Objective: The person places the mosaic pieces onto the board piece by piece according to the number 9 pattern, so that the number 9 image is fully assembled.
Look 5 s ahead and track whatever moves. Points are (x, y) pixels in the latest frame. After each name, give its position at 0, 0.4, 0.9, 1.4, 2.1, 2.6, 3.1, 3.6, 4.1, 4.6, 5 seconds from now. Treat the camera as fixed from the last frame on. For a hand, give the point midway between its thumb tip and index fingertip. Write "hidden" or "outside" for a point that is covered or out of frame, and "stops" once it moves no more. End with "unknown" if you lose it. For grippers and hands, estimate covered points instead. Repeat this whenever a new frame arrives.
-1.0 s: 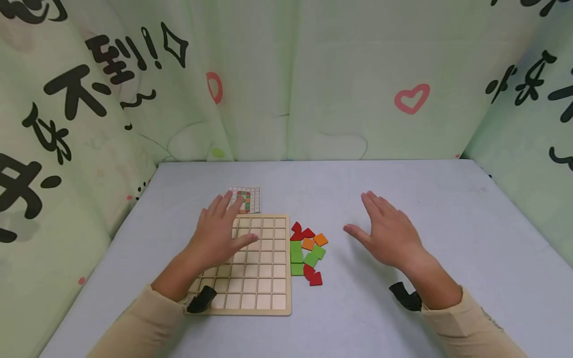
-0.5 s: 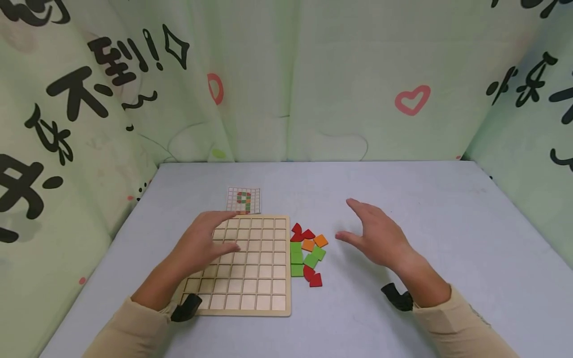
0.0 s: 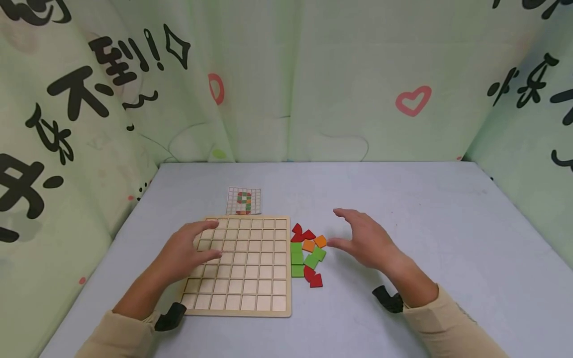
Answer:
left hand: (232, 237) (222, 244) (220, 250) stops
right hand: (343, 226) (331, 228) (323, 228) (318, 226) (313, 225) (311, 225) stops

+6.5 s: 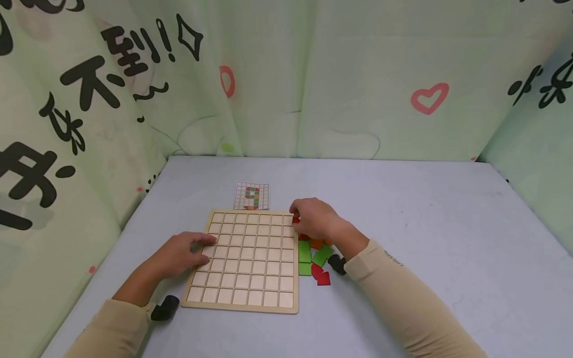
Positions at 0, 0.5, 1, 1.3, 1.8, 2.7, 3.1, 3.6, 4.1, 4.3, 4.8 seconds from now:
red quarter-circle mosaic piece: (295, 220) (286, 222) (277, 224) (271, 225) (267, 225) (263, 227) stops
right hand: (305, 217) (296, 220) (287, 221) (282, 221) (278, 223) (274, 225) stops

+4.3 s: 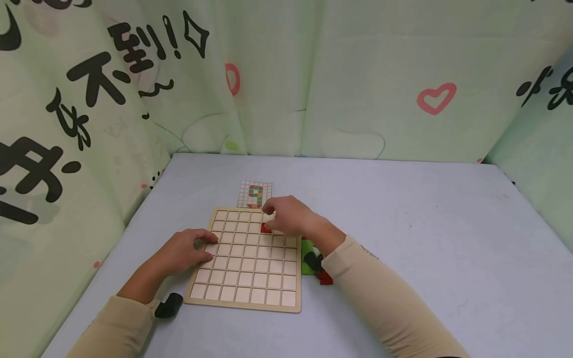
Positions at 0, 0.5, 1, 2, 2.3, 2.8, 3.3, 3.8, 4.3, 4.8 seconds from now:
orange square mosaic piece: (319, 243) (319, 243) (319, 243) (319, 242) (319, 241) (319, 240) (319, 238) (318, 235) (308, 234) (292, 229)
right hand: (277, 217) (291, 216) (312, 219) (328, 239) (328, 239) (328, 238) (330, 237) (327, 235) (319, 232) (302, 227)

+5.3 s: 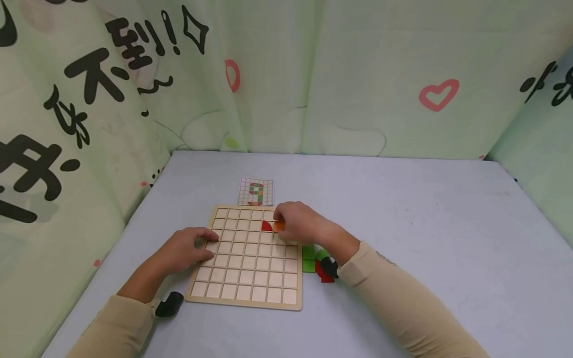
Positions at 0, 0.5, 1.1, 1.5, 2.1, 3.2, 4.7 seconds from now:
orange square mosaic piece: (279, 226) (269, 225) (260, 226) (257, 225) stops
right hand: (289, 224) (280, 225) (272, 224) (270, 224) (266, 223) (266, 222) (305, 211)

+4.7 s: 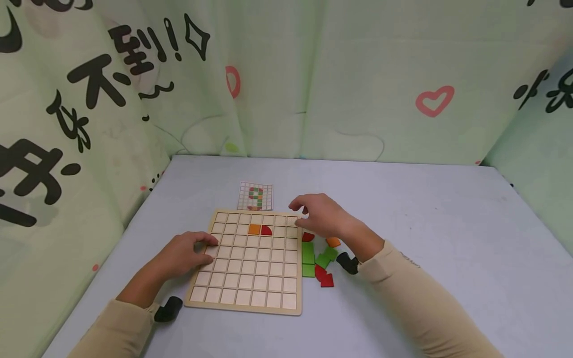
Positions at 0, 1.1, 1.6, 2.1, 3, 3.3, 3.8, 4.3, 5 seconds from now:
red quarter-circle mosaic piece: hidden (321, 229) (322, 225) (321, 226) (320, 226) (320, 226) (319, 226) (318, 226) (308, 221)
right hand: (304, 215) (330, 226) (330, 226) (331, 226) (326, 225) (327, 225) (327, 225) (328, 224) (316, 221)

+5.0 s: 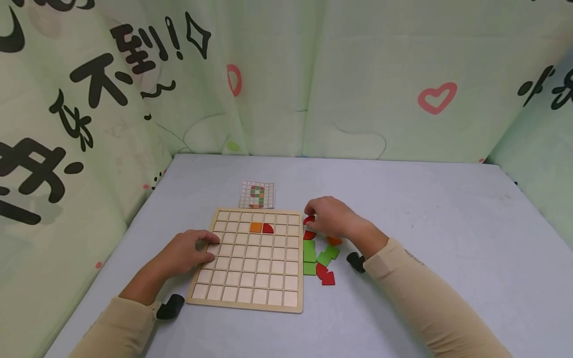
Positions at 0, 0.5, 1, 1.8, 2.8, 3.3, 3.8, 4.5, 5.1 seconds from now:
red quarter-circle mosaic piece: (309, 220) (296, 219) (280, 220) (262, 222) (246, 223) (242, 223) stops
right hand: (318, 220) (305, 218) (289, 219) (273, 222) (257, 221) stops

